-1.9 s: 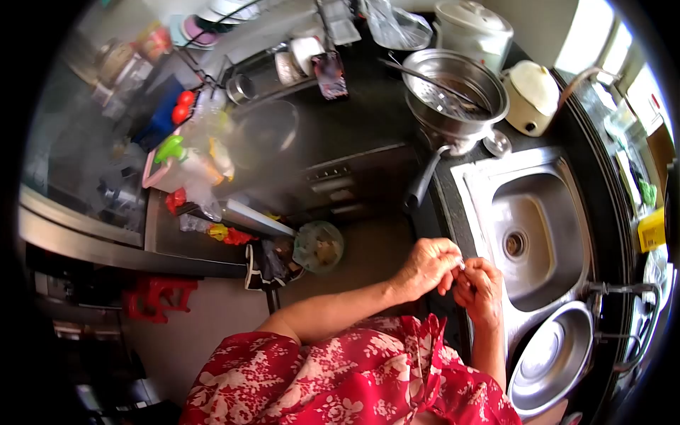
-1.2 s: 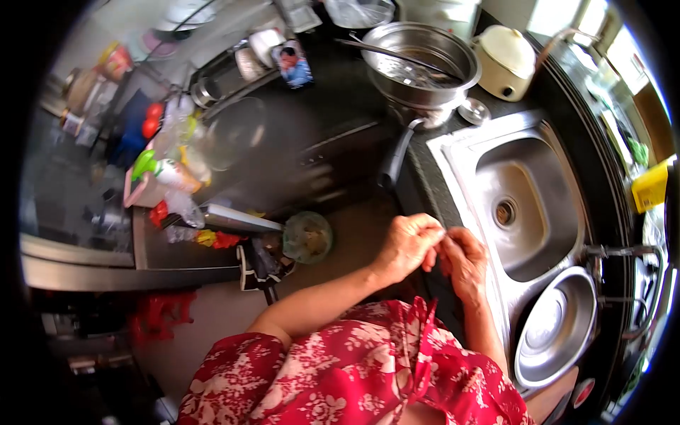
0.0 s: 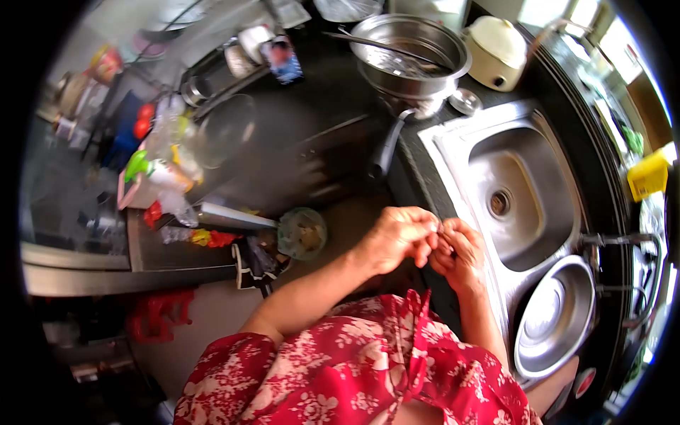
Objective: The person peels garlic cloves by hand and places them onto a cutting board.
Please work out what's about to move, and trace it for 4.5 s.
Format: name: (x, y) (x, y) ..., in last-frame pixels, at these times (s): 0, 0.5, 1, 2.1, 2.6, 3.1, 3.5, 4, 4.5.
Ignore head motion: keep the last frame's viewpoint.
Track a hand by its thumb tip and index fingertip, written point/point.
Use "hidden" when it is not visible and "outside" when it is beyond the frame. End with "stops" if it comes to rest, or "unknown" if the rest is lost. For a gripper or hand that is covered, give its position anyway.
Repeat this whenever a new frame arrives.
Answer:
small garlic clove: (439, 226) (428, 222) (426, 220) (428, 234) (415, 245) (395, 242) (400, 252) (383, 247) (373, 251)
left hand: (431, 221)/(438, 230) (422, 216)/(430, 217) (417, 213)/(425, 213) (422, 226)/(428, 229) (411, 239)/(412, 241) (391, 235)/(394, 239) (398, 247)/(400, 251) (375, 245)/(381, 244) (369, 248)/(373, 250)
right hand: (447, 227)/(445, 234) (456, 231)/(452, 229) (448, 223)/(445, 228) (467, 258)/(465, 252) (448, 267)/(446, 266) (417, 244)/(410, 249) (407, 255)/(408, 261) (481, 253)/(479, 249) (450, 236)/(454, 230)

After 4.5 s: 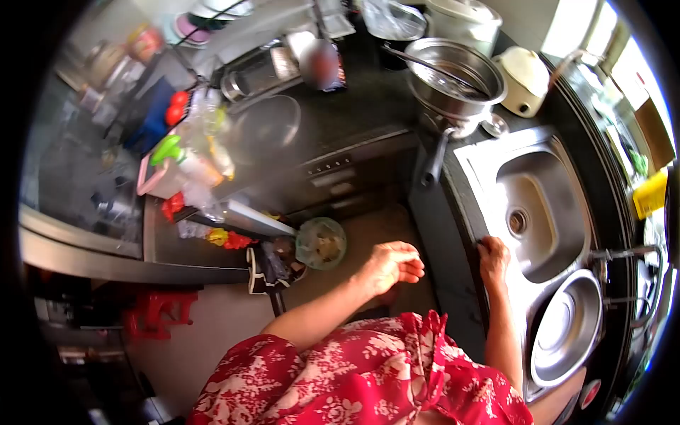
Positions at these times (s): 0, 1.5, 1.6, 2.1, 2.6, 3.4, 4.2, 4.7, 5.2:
small garlic clove: (416, 255) (453, 247) (459, 254) (509, 336) outside hidden outside hidden hidden
white garlic clove: hidden hidden hidden outside outside outside outside (535, 415) (519, 402)
left hand: (413, 252)/(416, 254) (449, 241)/(451, 244) (456, 247)/(457, 251) (505, 326)/(503, 327) outside outside (548, 423)/(549, 419) (534, 408)/(533, 405) (524, 389)/(516, 391)
right hand: (480, 246)/(484, 241) (458, 255)/(456, 256) (461, 261)/(459, 260) (503, 339)/(500, 335) outside outside outside (532, 408)/(530, 407) (519, 394)/(515, 391)

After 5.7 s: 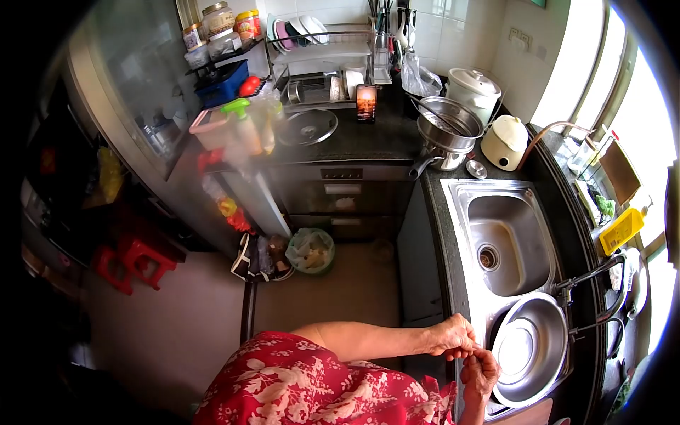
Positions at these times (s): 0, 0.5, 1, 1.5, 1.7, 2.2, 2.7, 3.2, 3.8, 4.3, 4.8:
white garlic clove: (474, 346) (469, 334) (456, 319) (428, 290) (420, 282) (431, 284) (446, 289) (447, 290) (444, 294) stops
left hand: (479, 347)/(472, 349) (475, 333)/(468, 338) (464, 319)/(458, 323) (438, 291)/(432, 298) (429, 281)/(423, 289) (438, 282)/(431, 290) (451, 289)/(446, 296) (450, 290)/(444, 297) (446, 294)/(441, 298) stops
right hand: (472, 355)/(470, 353) (468, 344)/(465, 345) (459, 332)/(456, 331) (432, 307)/(429, 309) (424, 296)/(421, 299) (435, 298)/(432, 300) (448, 303)/(445, 303) (448, 302)/(446, 305) (446, 303)/(441, 305) stops

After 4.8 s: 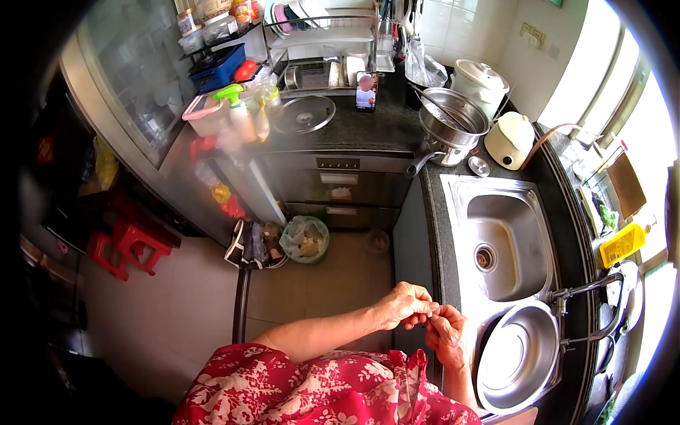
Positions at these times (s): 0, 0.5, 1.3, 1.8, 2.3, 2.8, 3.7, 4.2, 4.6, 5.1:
white garlic clove: (435, 309) (437, 313) (441, 316) (448, 318) (454, 314) (458, 313) (457, 311) (454, 314) (452, 317) (462, 313)
left hand: (436, 306)/(431, 310) (434, 310)/(433, 311) (439, 314)/(440, 314) (448, 313)/(450, 313) (455, 311)/(456, 310) (462, 306)/(461, 304) (456, 307)/(457, 310) (453, 310)/(451, 315) (450, 313)/(447, 317) (462, 311)/(456, 313)
right hand: (435, 314)/(430, 318) (439, 314)/(437, 318) (436, 320)/(437, 322) (456, 316)/(453, 322) (455, 316)/(452, 317) (471, 310)/(467, 312) (463, 311)/(458, 312) (454, 316)/(450, 317) (453, 318)/(448, 323) (467, 314)/(463, 316)

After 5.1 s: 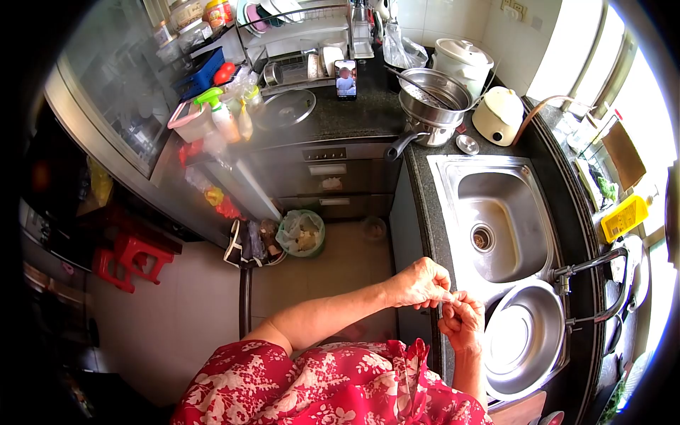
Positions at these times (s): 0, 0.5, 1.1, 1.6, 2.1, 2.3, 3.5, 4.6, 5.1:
white garlic clove: (449, 297) (448, 294) (442, 291) (444, 297) (446, 294) (447, 289) (435, 295) (434, 298) (432, 301)
left hand: (450, 296)/(443, 298) (447, 292)/(443, 297) (441, 292)/(439, 292) (443, 290)/(444, 297) (443, 282)/(446, 289) (438, 278)/(444, 282) (434, 291)/(434, 300) (435, 296)/(433, 299) (433, 303)/(433, 298)
right hand: (455, 299)/(451, 301) (449, 297)/(444, 298) (447, 292)/(442, 296) (457, 294)/(452, 300) (458, 295)/(455, 294) (458, 295)/(457, 293) (437, 300)/(432, 301) (441, 297)/(435, 304) (440, 294)/(437, 302)

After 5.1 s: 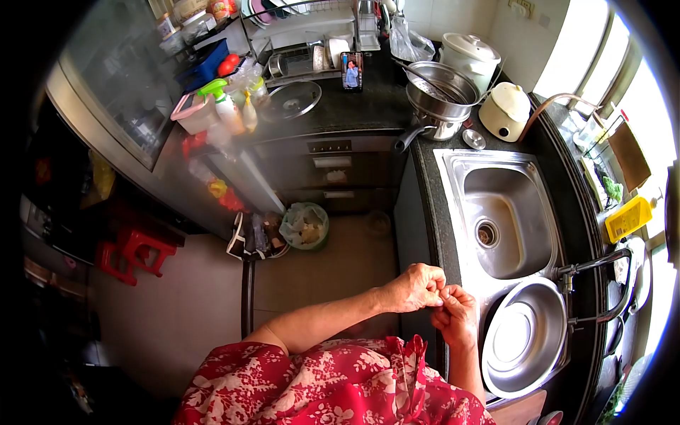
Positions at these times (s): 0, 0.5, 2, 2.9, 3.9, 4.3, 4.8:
white garlic clove: (440, 296) (443, 284) (410, 270) (416, 291) outside outside hidden
left hand: (441, 298)/(441, 293) (440, 284)/(443, 281) (409, 267)/(412, 268) (419, 289)/(419, 291) outside outside outside
right hand: (447, 290)/(444, 298) (467, 285)/(463, 289) (432, 287)/(429, 292) (435, 339)/(426, 343) outside outside outside

